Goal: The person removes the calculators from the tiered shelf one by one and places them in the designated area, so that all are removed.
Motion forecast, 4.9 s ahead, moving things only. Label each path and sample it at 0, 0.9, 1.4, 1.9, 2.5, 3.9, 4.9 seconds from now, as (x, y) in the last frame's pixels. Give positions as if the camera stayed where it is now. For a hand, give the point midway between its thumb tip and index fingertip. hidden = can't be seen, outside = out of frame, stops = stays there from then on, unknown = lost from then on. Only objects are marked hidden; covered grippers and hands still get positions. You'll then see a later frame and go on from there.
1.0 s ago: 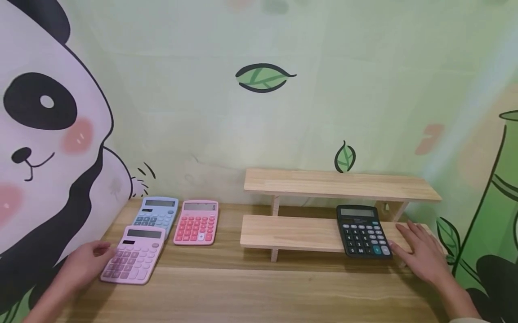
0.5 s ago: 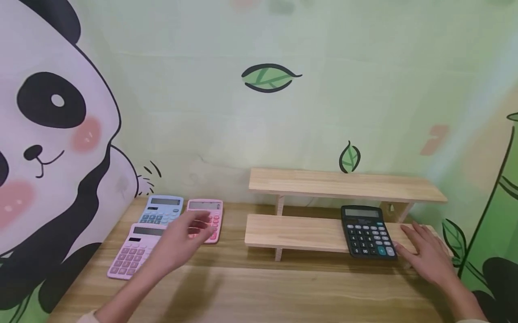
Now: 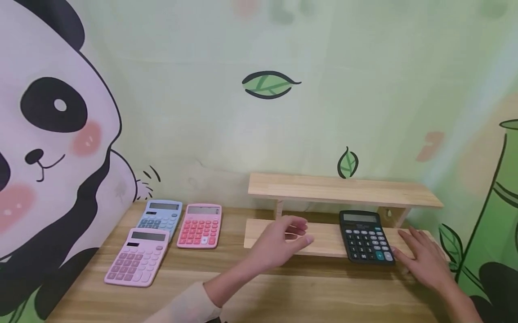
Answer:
black calculator: (366, 237) (366, 237) (366, 237) (365, 239) (354, 246) (354, 250) (314, 246)
left hand: (303, 224) (343, 253) (346, 253) (343, 253) (331, 262) (331, 244) (295, 239)

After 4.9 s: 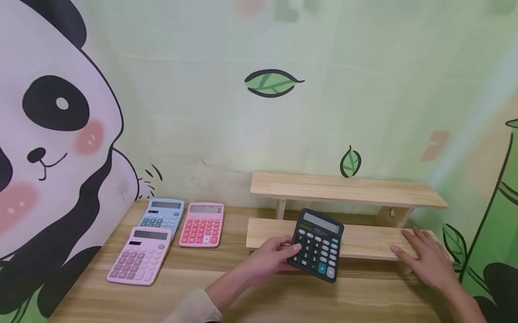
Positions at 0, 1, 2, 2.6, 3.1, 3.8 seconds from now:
black calculator: (316, 245) (224, 224) (197, 255) (196, 257) stops
left hand: (297, 239) (212, 221) (184, 247) (182, 251) (181, 254) (178, 255)

